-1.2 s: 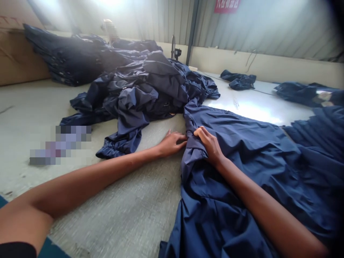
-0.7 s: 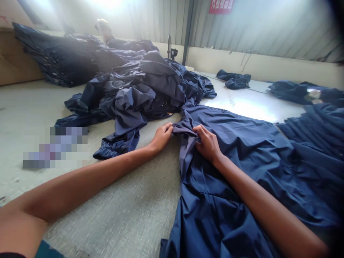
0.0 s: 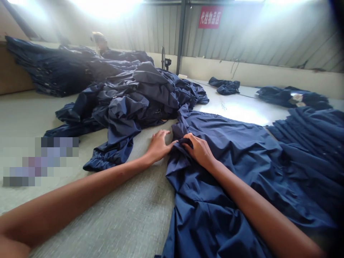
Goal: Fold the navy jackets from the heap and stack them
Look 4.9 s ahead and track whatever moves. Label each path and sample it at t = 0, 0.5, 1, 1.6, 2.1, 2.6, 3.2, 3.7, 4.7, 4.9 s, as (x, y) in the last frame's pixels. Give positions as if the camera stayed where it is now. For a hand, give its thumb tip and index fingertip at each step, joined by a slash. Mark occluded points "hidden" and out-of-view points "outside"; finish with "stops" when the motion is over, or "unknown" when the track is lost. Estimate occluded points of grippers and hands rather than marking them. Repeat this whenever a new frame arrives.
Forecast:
left hand: (176, 140)/(172, 134) (171, 136)/(167, 135) (175, 135)/(174, 134) (168, 130)/(166, 135) (171, 132)/(176, 137) (174, 136)/(173, 134) (179, 137)/(178, 135) (169, 133)/(168, 127) (164, 126)/(162, 114) (139, 99)/(135, 75)
right hand: (183, 144)/(182, 140) (180, 142)/(184, 143) (192, 144)/(186, 140) (187, 141)/(184, 135) (190, 144)/(185, 137) (189, 142)/(185, 132) (192, 145)/(189, 132) (194, 147)/(183, 133) (188, 146)/(182, 129) (185, 142)/(184, 126)

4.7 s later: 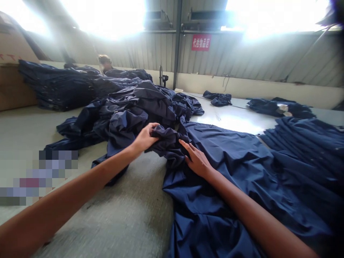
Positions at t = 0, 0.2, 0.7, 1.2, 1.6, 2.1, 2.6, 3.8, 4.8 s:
navy hooded jacket: (224, 171) (224, 170) (223, 169) (220, 168) (219, 168) (208, 168) (209, 170) (205, 173) (209, 172)
left hand: (162, 137)/(160, 126) (140, 114)/(137, 94) (157, 149)/(156, 140) (142, 143)/(141, 142) (155, 163)/(158, 151) (155, 144)/(163, 136) (183, 149)/(186, 144) (179, 153)/(182, 147) (180, 153)/(182, 144)
right hand: (186, 156)/(179, 140) (183, 152)/(181, 137) (187, 150)/(186, 142) (180, 156)/(179, 147) (179, 158)/(179, 148) (251, 154)/(254, 144) (257, 173)/(260, 165) (257, 174)/(259, 166) (267, 174)/(269, 165)

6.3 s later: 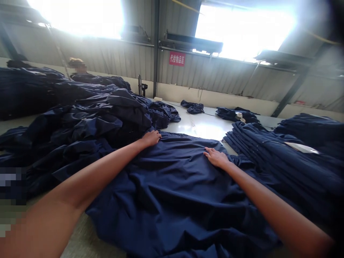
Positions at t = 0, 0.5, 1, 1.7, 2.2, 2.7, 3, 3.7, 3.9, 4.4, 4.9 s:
navy hooded jacket: (177, 190) (175, 182) (173, 176) (174, 179) (182, 183) (181, 184) (181, 178) (181, 175) (181, 176) (181, 176) (177, 170)
left hand: (159, 138)/(162, 139) (163, 133)/(161, 132) (159, 128)/(161, 129) (158, 125)/(161, 126) (147, 124)/(154, 124) (142, 151)/(147, 148) (147, 144)/(150, 143) (146, 144)/(149, 142) (147, 144)/(149, 142) (146, 145)/(151, 143) (167, 115)/(170, 112)
right hand: (205, 152)/(205, 147) (209, 142)/(207, 139) (212, 139)/(212, 138) (216, 139)/(216, 136) (237, 143)/(233, 141) (235, 168)/(228, 162) (227, 159)/(224, 156) (225, 157)/(223, 153) (225, 157)/(223, 154) (227, 158)/(224, 155) (217, 122)/(217, 119)

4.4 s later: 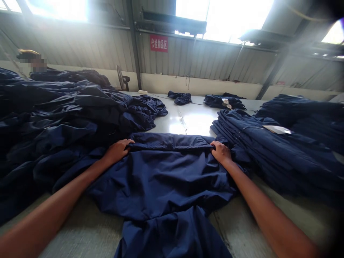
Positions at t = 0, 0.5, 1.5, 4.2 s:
navy hooded jacket: (169, 173) (166, 167) (167, 160) (167, 157)
left hand: (129, 148)/(135, 144) (149, 112)/(152, 108) (223, 148)/(221, 150) (226, 144)/(235, 152)
right hand: (212, 149)/(210, 146) (202, 114)/(202, 110) (237, 139)/(231, 138) (287, 90)/(288, 84)

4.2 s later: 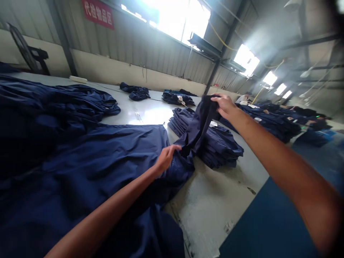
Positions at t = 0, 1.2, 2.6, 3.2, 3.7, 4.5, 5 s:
navy hooded jacket: (118, 168) (119, 183) (122, 175) (123, 178) (122, 177) (136, 170) (133, 171)
left hand: (175, 144)/(183, 148) outside/(16, 163) (144, 168)/(143, 158) (77, 171)/(85, 160) (72, 183)/(78, 169) (2, 184)/(10, 167) unknown
right hand: (210, 100)/(210, 96) (176, 174)/(169, 164) (163, 166)/(159, 156) (162, 167)/(158, 157) (154, 164)/(154, 154) (167, 154)/(164, 148) (122, 170)/(119, 160)

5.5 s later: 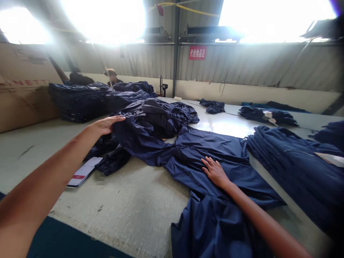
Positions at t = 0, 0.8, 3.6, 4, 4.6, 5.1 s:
left hand: (127, 119)/(125, 118) (114, 151)/(114, 145) (161, 185)/(167, 178) (162, 178)/(166, 179) (184, 165)/(186, 155) (189, 156)/(188, 148)
right hand: (203, 168)/(201, 160) (182, 161)/(180, 152) (237, 106)/(232, 108) unknown

